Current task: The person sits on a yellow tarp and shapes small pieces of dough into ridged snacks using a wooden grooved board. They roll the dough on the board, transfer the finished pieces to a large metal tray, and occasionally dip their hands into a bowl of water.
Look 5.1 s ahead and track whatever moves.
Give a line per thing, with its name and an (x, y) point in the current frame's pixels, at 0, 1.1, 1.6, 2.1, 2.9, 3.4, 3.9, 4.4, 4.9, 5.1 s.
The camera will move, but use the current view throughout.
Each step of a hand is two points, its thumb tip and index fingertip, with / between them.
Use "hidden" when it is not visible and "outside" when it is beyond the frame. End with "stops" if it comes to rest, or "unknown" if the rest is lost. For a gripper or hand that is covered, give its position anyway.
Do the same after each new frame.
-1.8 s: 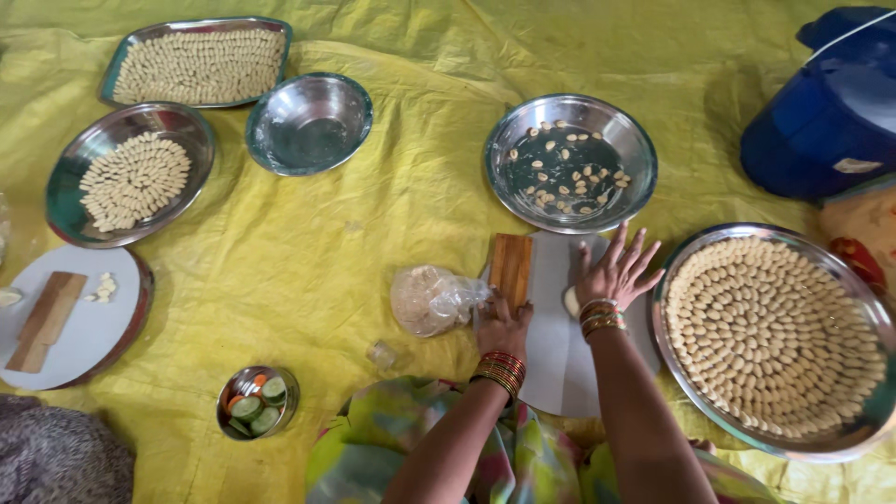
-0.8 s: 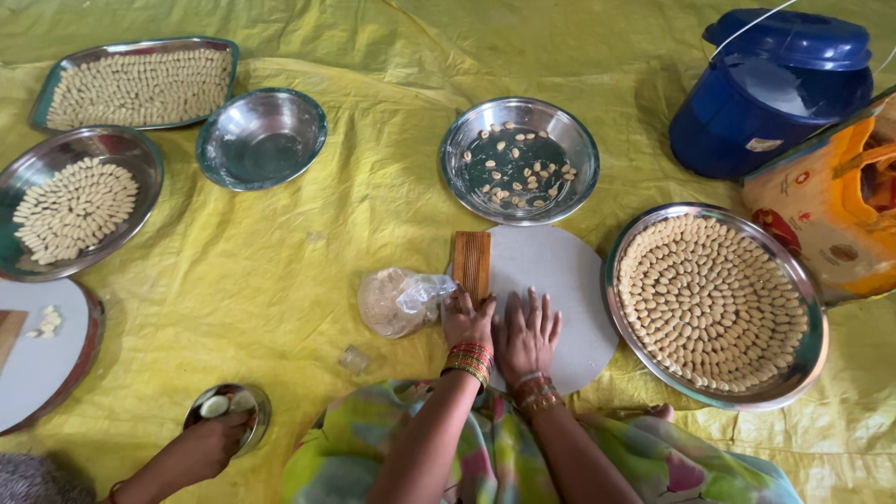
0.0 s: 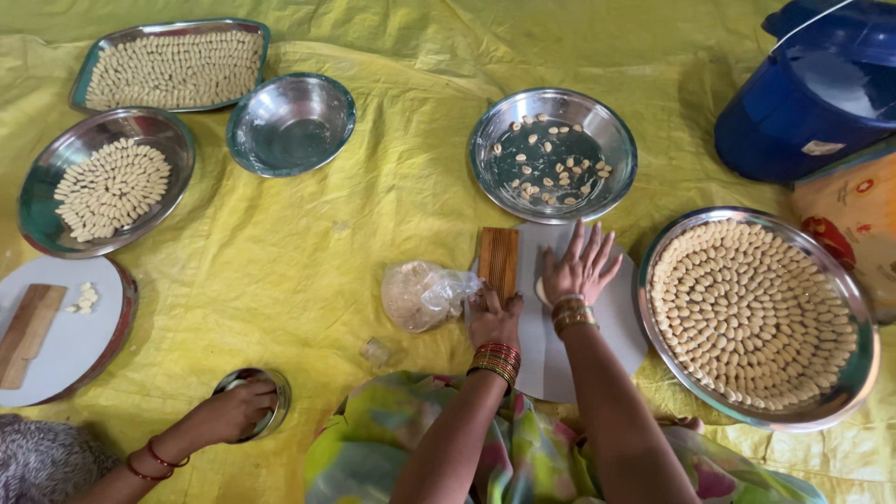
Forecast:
lump of pale dough: (543, 290) hidden (553, 270) (551, 320) (558, 268) (554, 293) (576, 333) (568, 316) (561, 300) (559, 316)
left hand: (505, 318)/(516, 295) (507, 324)/(520, 297) (509, 319)/(518, 293) (510, 315)/(521, 291) (511, 314)/(519, 295) (518, 305)/(501, 275) (507, 318)/(522, 290) (514, 314)/(521, 295) (512, 317)/(525, 291) (513, 323)/(526, 293)
right hand: (548, 249)/(583, 219) (537, 259)/(561, 226) (563, 222)/(601, 196) (551, 326)/(566, 301) (550, 216)/(596, 187) (566, 270)/(583, 251) (557, 329)/(583, 320) (542, 225)/(580, 200) (573, 263)/(599, 243) (567, 310)/(578, 298)

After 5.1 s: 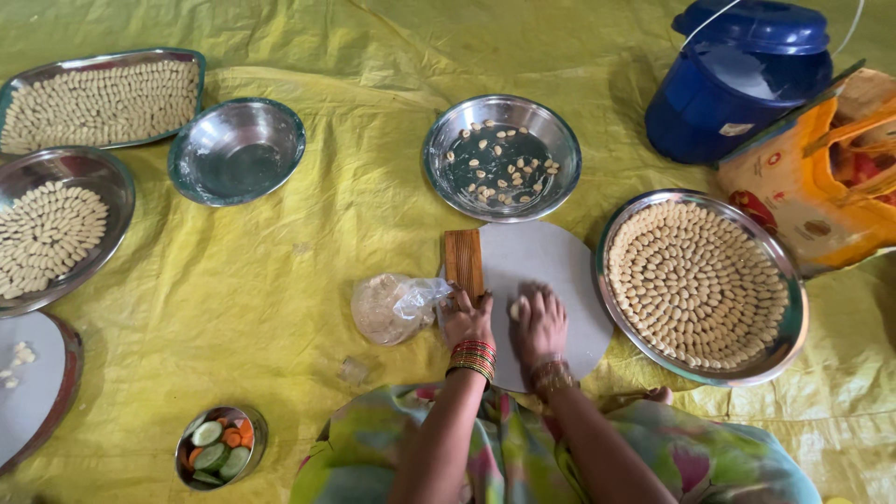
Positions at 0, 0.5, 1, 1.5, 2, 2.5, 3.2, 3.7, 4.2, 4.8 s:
lump of pale dough: (517, 309) (516, 289) (516, 270) (506, 292) (530, 319) (525, 312) (517, 303) (535, 316) hidden hidden
left hand: (475, 321)/(483, 292) (471, 323)/(488, 291) (474, 320)/(481, 294) (469, 318)/(481, 290) (476, 321)/(484, 290) (473, 309)/(479, 290) (483, 314)/(483, 296) (503, 336)/(489, 302) (502, 370)/(485, 303) (491, 342)/(492, 305)
right hand: (523, 302)/(532, 290) (509, 309)/(526, 288) (509, 217)/(542, 188) (516, 277)/(532, 255) (513, 318)/(547, 303) (491, 240)/(515, 209) (529, 267)/(554, 242) (525, 322)/(542, 304) (498, 227)/(524, 197) (515, 270)/(531, 241)

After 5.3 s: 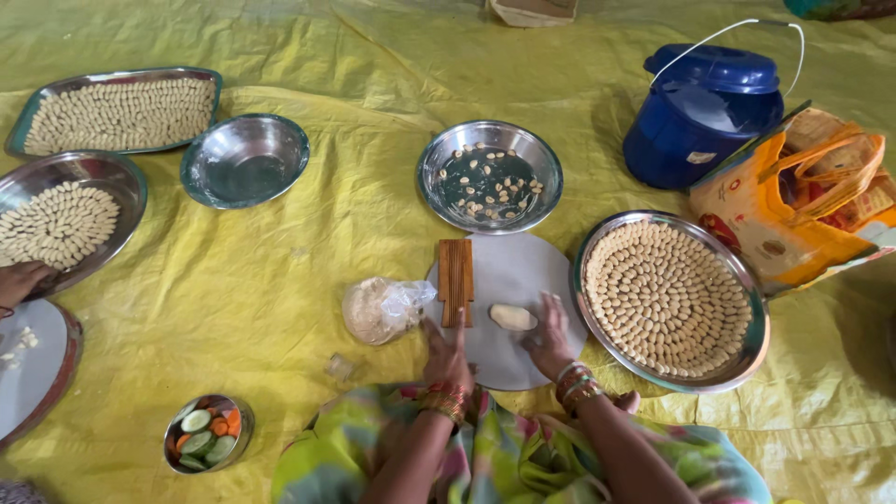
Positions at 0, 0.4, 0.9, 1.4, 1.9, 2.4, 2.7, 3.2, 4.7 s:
wooden grooved board: (455, 279) (450, 277) (495, 288) (512, 288) stops
lump of pale dough: (512, 318) (503, 317) (529, 301) (488, 343) (485, 331) (483, 323) (479, 321) (475, 316) hidden
left hand: (462, 363)/(456, 309) (469, 325)/(447, 297) (487, 339)/(483, 308) (497, 319)/(511, 349) (487, 309)/(507, 332) (492, 311)/(500, 324) (483, 308)/(495, 320) (486, 315)/(491, 325) (462, 315)/(458, 287)
right hand: (520, 341)/(545, 291) (515, 330)/(525, 313) (539, 305)/(541, 290) (504, 326)/(496, 313) (502, 323)/(494, 310) (502, 306)/(497, 297) (497, 308)/(494, 277) (496, 312)/(489, 304) (545, 315)/(542, 314)

